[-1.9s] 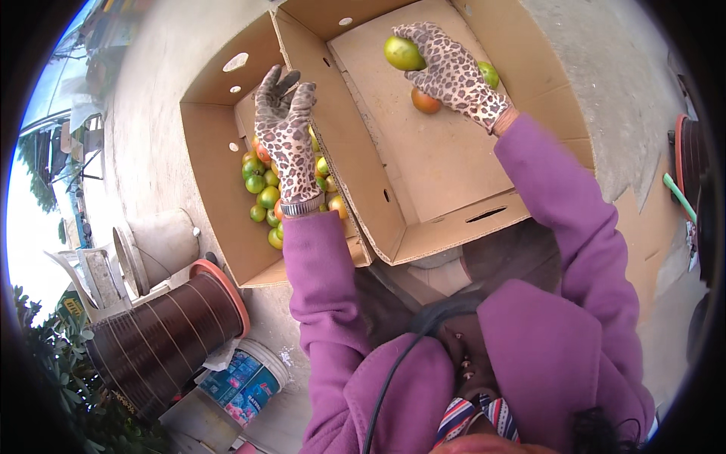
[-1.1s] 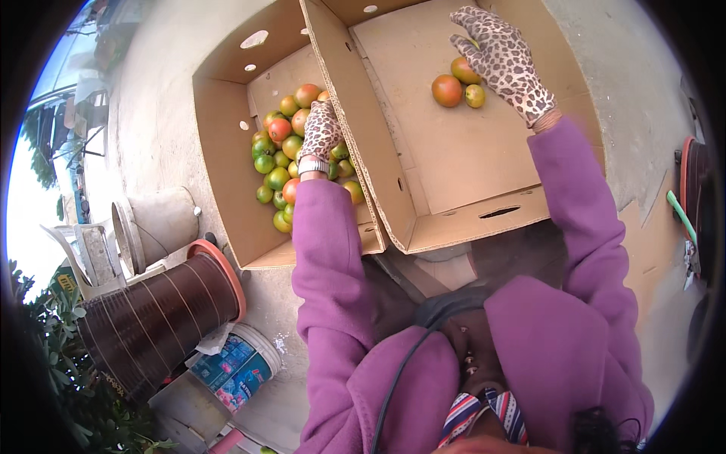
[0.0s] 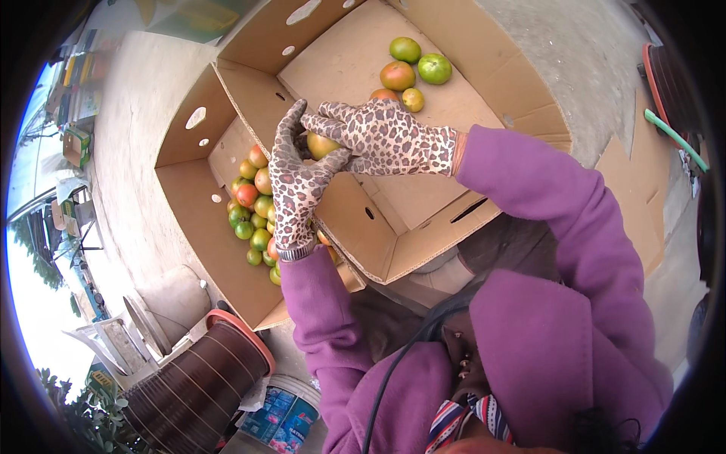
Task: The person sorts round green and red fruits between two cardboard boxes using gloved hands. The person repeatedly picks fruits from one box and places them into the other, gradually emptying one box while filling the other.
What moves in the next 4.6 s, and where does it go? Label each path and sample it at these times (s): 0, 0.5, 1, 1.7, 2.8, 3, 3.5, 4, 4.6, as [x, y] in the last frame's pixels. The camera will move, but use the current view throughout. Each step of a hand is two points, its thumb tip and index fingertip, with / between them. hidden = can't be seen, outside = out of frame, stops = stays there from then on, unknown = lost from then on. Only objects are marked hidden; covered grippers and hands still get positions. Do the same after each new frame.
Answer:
yellow-green tomato: [322, 144] [369, 126] [370, 136] hidden [359, 137] stops
orange-red tomato: hidden hidden [277, 218] [284, 170] [341, 115] stops
bright green tomato: hidden hidden hidden hidden hidden [261, 169] [318, 156] [341, 113] [350, 76]
left hand: [348, 150]/[303, 106] [248, 183]/[238, 181] [278, 194]/[266, 191] [304, 180]/[275, 138] [311, 171]/[304, 164] [261, 165]/[265, 165] [317, 156]/[303, 133] [279, 141]/[247, 134] [297, 132]/[278, 125]
right hand: [341, 162]/[307, 122] [379, 138]/[358, 108] [377, 129]/[360, 123] [324, 188]/[286, 163] [342, 99]/[332, 81] [336, 127]/[315, 89] [328, 165]/[294, 138] [353, 120]/[333, 93] [364, 82]/[346, 62]

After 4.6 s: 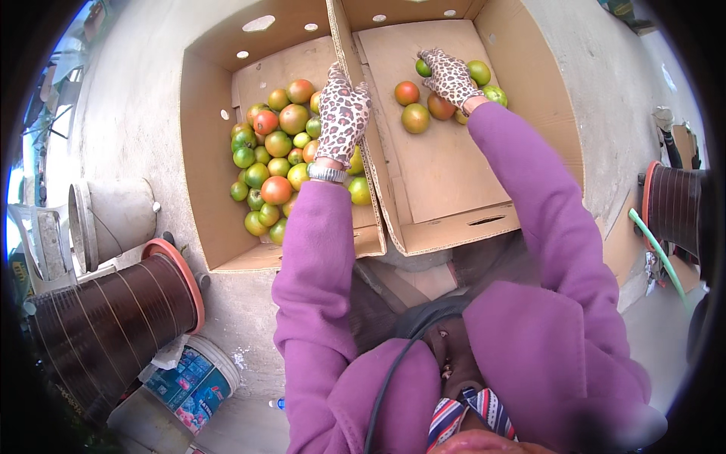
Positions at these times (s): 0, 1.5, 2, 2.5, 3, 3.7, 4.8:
bright green tomato: [424, 67] [418, 86] stops
large red-green tomato: hidden hidden hidden [412, 38] [440, 58] [437, 69] [436, 71]
left hand: [364, 85]/[345, 70] [270, 189]/[262, 174] [283, 195]/[269, 170] [381, 28]/[399, 28] [402, 52]/[392, 53] [420, 59]/[414, 61] [337, 51]/[319, 46]
right hand: [429, 79]/[422, 55] [403, 130]/[385, 121] [399, 132]/[397, 131] [411, 80]/[400, 42] [435, 71]/[447, 44] [436, 59]/[434, 52] [435, 106]/[432, 91]

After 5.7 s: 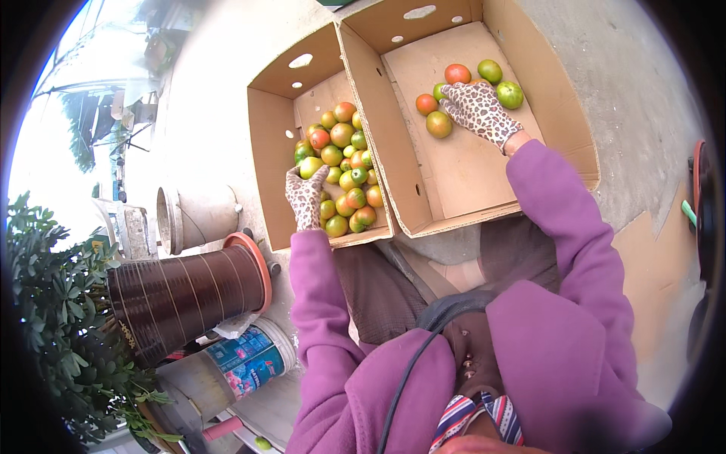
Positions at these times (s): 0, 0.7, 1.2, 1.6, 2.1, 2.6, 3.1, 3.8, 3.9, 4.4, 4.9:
olive green tomato: [310, 168] [424, 158] [424, 158] [424, 158] [424, 158] [430, 162] [423, 146] [413, 122] stops
left hand: [326, 167]/[306, 167] [398, 170]/[388, 168] [385, 172]/[347, 151] [380, 171]/[349, 156] [387, 158]/[374, 155] [309, 119]/[321, 113] [371, 147]/[368, 141] [362, 152]/[354, 153] [365, 147]/[359, 148] [374, 136]/[367, 134] [373, 137]/[377, 105]
right hand: [448, 106]/[445, 94] [453, 126]/[447, 118] [441, 133]/[439, 129] [435, 132]/[434, 125] [457, 137]/[451, 126] [444, 163]/[427, 150] [425, 130]/[423, 128] [421, 124]/[408, 117] [419, 115]/[404, 107] [416, 109]/[404, 96] [381, 155]/[362, 132]

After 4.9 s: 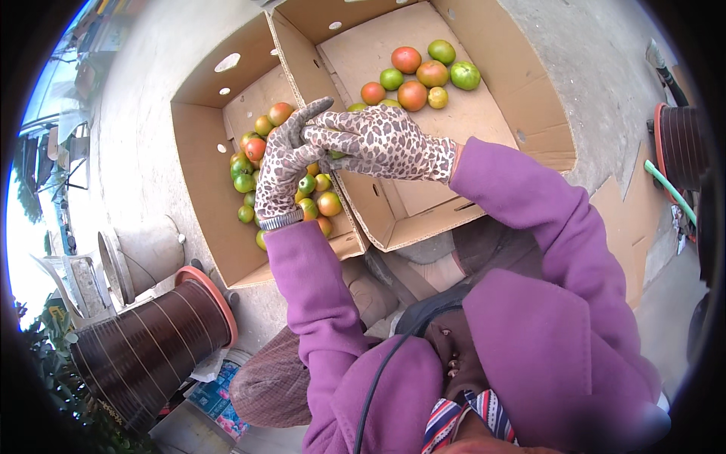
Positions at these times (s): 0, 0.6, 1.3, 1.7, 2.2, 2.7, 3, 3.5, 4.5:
small green tomato: [337, 151] [398, 83] [390, 89] stops
large green-orange tomato: hidden hidden [240, 166] [216, 131] [343, 85] [359, 53] [347, 72] [353, 77] [353, 77]
dark green tomato: hidden hidden hidden [221, 155] [315, 110] [349, 70] [344, 93] stops
left hand: [326, 143]/[322, 103] [277, 151]/[271, 155] [256, 169]/[230, 168] [211, 149]/[217, 140] [274, 98]/[318, 94] [247, 118]/[249, 117] [242, 123]/[247, 121] [267, 143]/[263, 146] [348, 147]/[342, 119]
right hand: [335, 162]/[310, 138] [408, 87]/[388, 73] [396, 78]/[377, 61] [367, 89]/[349, 64] [343, 115]/[336, 56] [351, 62]/[366, 45] [340, 77]/[353, 69] [402, 75]/[392, 61] [359, 157]/[344, 132]

